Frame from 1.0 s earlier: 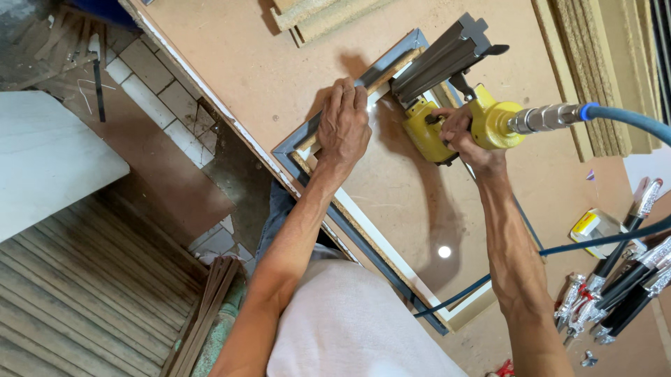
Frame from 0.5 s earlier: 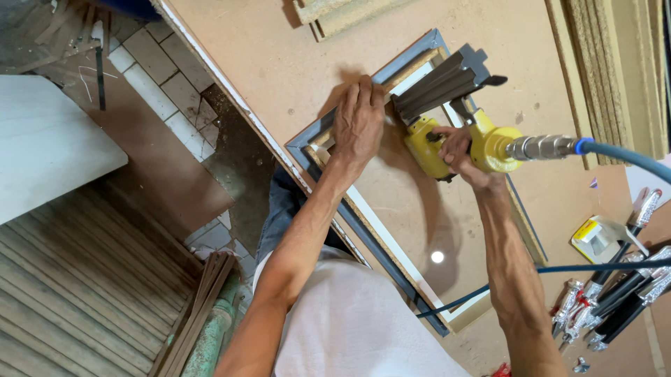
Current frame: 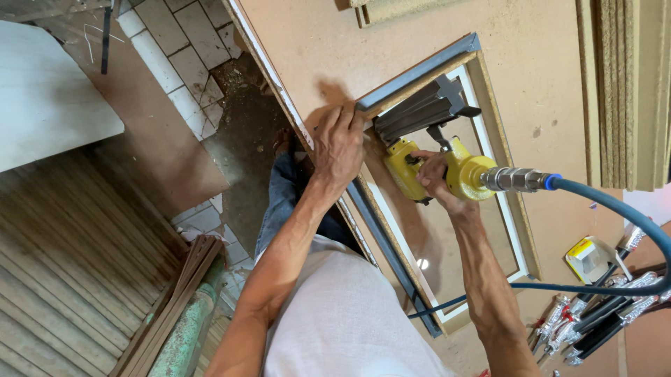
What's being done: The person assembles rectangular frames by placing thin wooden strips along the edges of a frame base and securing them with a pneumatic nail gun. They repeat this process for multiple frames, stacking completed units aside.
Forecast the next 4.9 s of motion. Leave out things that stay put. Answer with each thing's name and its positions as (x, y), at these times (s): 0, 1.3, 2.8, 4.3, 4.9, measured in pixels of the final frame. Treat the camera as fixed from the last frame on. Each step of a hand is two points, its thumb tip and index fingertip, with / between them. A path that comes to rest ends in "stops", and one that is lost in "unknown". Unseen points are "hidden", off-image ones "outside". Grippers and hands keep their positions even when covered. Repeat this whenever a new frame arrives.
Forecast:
yellow pneumatic nail gun: (435, 157) outside hidden outside outside
gray frame with wooden sides: (432, 194) (447, 201) outside outside outside
left hand: (355, 131)/(359, 116) (372, 100)/(377, 67) outside (314, 147)/(317, 130) (623, 49)/(610, 31)
right hand: (427, 180)/(434, 184) (493, 366)/(499, 370) outside unknown

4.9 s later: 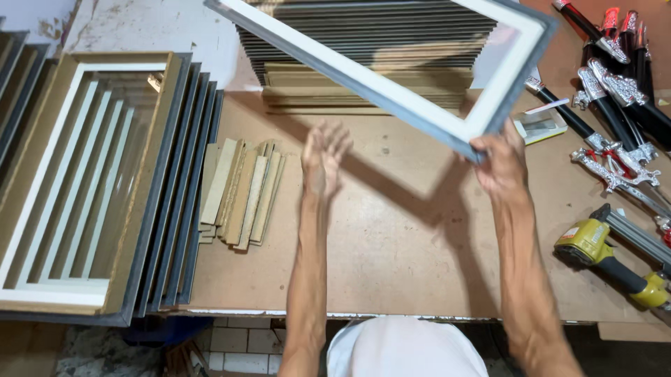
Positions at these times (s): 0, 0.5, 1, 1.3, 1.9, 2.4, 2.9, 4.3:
yellow pneumatic nail gun: (613, 257) (613, 257) (613, 257) (613, 257) (603, 208) (593, 186) (596, 181) (513, 159)
gray frame base with white border: (404, 52) (403, 233) stops
long thin wooden strip: hidden hidden hidden hidden (352, 105) (375, 150) (395, 179) (390, 199)
left hand: (321, 133)/(324, 120) (277, 262)/(268, 250) (319, 208)/(316, 202) (367, 118)/(365, 99) (372, 104)/(369, 97) (386, 152)/(387, 147) (402, 183)/(404, 178) (409, 199)/(416, 194)
right hand: (479, 142)/(483, 112) (532, 323)/(525, 283) (607, 294)/(603, 291) (640, 272)/(632, 272) (616, 257)/(631, 257) (588, 236)/(604, 233) (583, 232)/(593, 232) (533, 240)/(540, 237)

